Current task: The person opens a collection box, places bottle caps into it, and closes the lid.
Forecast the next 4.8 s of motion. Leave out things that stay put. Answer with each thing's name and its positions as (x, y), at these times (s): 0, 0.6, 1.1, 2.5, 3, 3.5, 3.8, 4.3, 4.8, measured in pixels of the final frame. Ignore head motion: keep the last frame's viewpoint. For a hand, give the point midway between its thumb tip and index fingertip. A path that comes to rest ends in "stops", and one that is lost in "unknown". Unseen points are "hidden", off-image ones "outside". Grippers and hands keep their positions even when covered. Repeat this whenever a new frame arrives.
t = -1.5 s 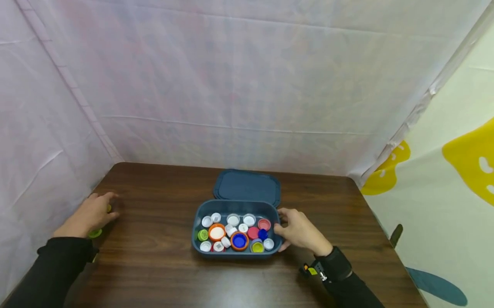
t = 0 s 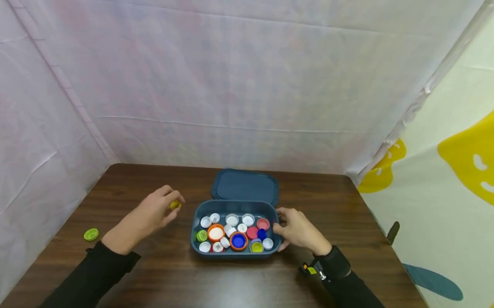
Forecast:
yellow bottle cap: (175, 204) (214, 228) (219, 232) stops
green bottle cap: (91, 234) (91, 234) (91, 234) hidden hidden (102, 228) (119, 217) (173, 205) (219, 214)
left hand: (180, 208) (218, 231) (208, 223) (120, 223) unknown

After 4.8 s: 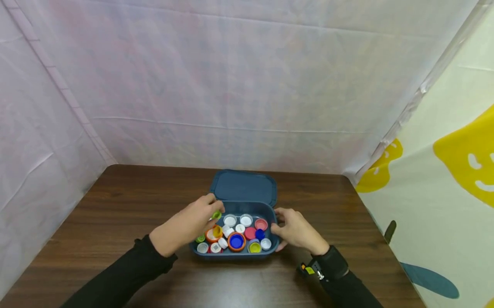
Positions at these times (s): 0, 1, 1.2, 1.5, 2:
left hand: (219, 219) (211, 210) (200, 209) (195, 217) unknown

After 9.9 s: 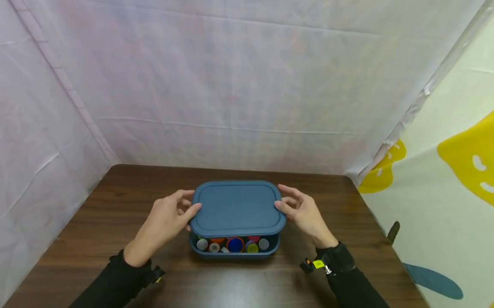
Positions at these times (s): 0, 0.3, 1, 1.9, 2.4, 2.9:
blue box lid: (238, 209) (237, 217) (236, 226) (237, 226) (236, 226) hidden
left hand: (197, 200) (198, 207) (198, 215) (217, 214) unknown
right hand: (274, 194) (271, 205) (269, 215) (259, 211) (246, 216) unknown

